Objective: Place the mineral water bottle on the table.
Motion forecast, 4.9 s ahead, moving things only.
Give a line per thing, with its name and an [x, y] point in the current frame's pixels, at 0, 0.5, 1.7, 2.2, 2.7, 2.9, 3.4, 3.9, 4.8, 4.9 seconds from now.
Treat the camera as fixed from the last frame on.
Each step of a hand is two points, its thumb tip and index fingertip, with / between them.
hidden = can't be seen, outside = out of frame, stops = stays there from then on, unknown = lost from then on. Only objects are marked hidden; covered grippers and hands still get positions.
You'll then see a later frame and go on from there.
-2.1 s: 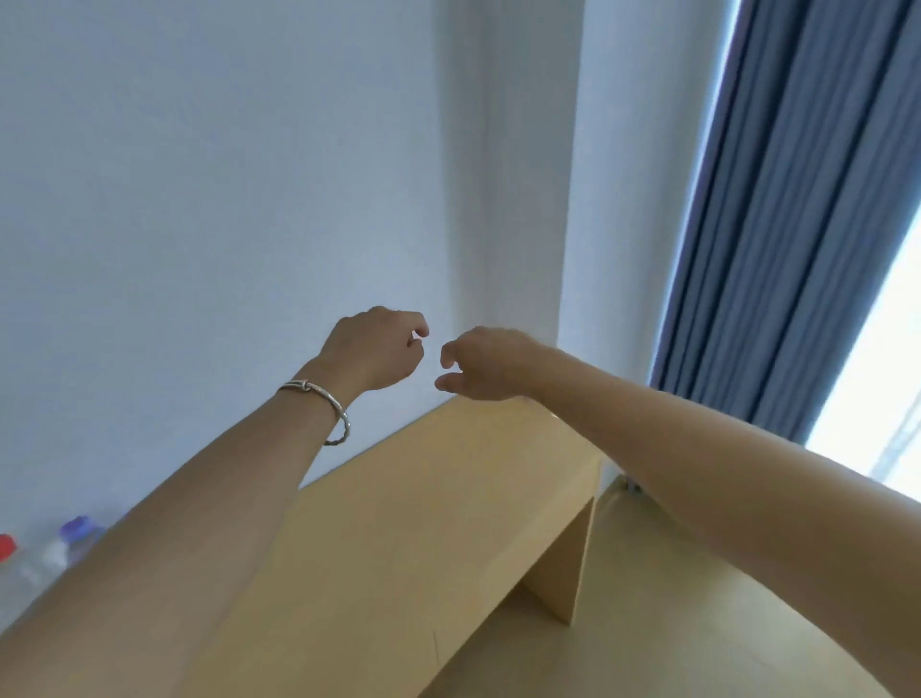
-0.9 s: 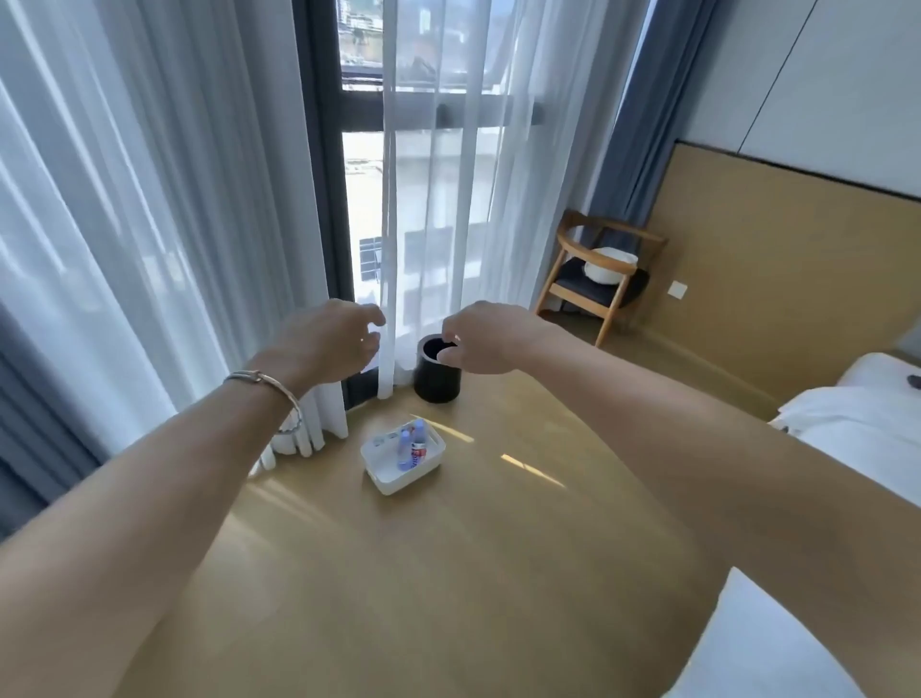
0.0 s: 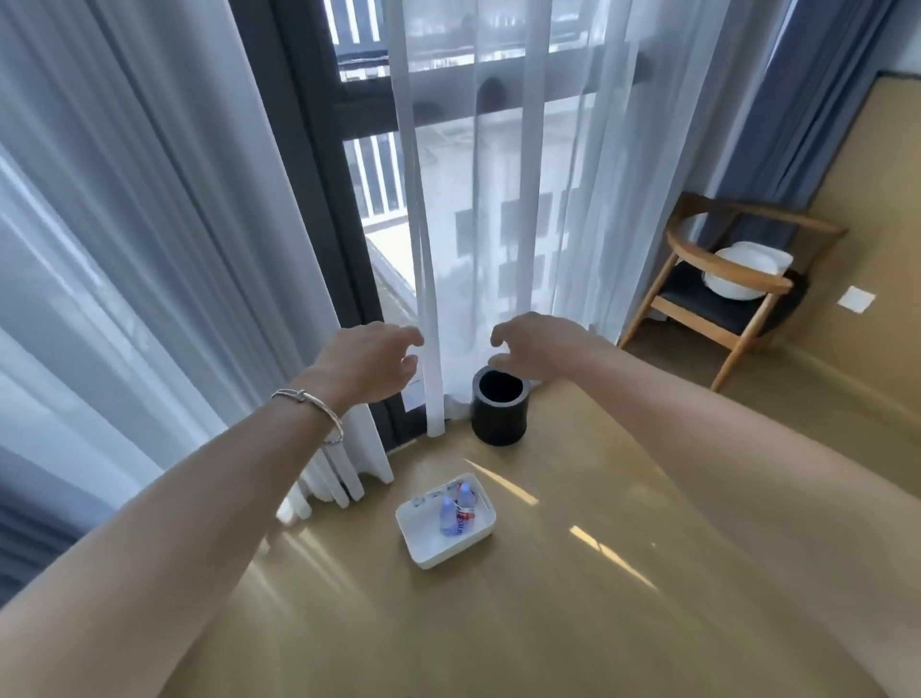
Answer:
clear water bottle with blue cap: [449, 517] [449, 517] [449, 517] [449, 517] [449, 517] [449, 517] [451, 510] [452, 512] [389, 382] [379, 349]
clear water bottle with blue cap: [466, 502] [466, 502] [466, 502] [466, 502] [466, 502] [466, 502] [463, 502] [461, 503] [419, 365] [412, 335]
left hand: [414, 345]/[422, 330] [464, 266]/[473, 258] [427, 361]/[430, 365] [428, 424]/[429, 425] [430, 471]/[429, 470] [434, 484]/[431, 479] [454, 498]/[447, 491] [449, 502]/[443, 498] [387, 357]/[385, 354] [377, 327]/[374, 322]
right hand: [495, 356]/[503, 348] [542, 288]/[544, 280] [469, 347]/[473, 351] [474, 418]/[471, 421] [471, 464]/[468, 465] [470, 476]/[468, 475] [461, 494]/[459, 489] [464, 494]/[460, 490] [412, 348]/[409, 344] [402, 318]/[401, 314]

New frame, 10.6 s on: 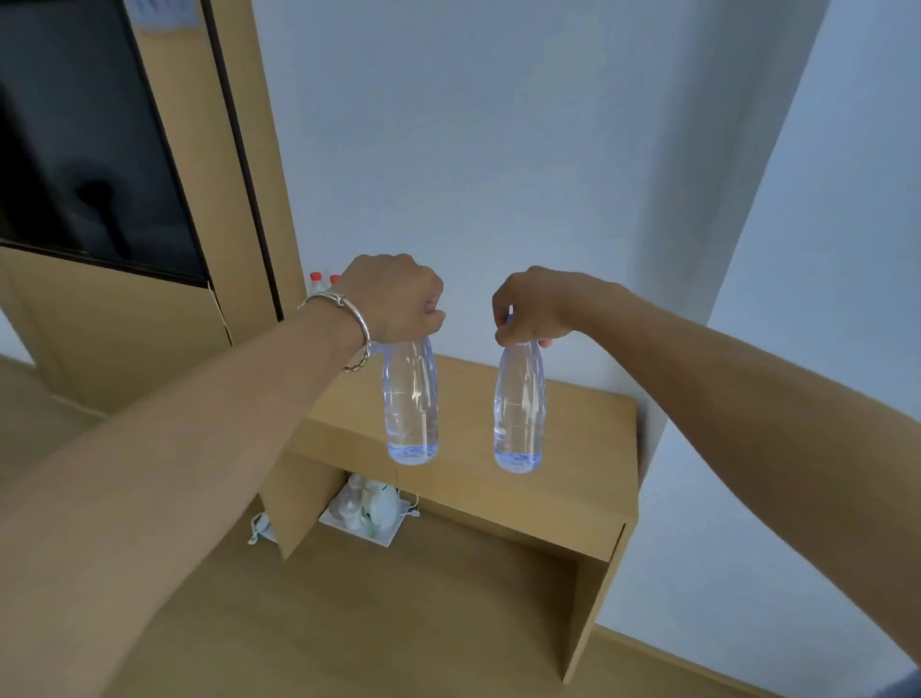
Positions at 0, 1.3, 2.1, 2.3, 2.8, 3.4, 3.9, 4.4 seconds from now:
clear water bottle with blue cap: [410, 394] [297, 284] [372, 309] [377, 312] [382, 321] stops
clear water bottle with blue cap: [520, 402] [334, 285] [400, 312] [400, 321] [401, 325] stops
left hand: [439, 304]/[420, 312] [315, 256]/[319, 251] [374, 295]/[384, 297] [382, 299]/[391, 301] [386, 309]/[395, 311] stops
right hand: [505, 334]/[504, 336] [330, 261]/[341, 264] [396, 297]/[404, 300] [400, 308]/[406, 310] [403, 315]/[408, 316] stops

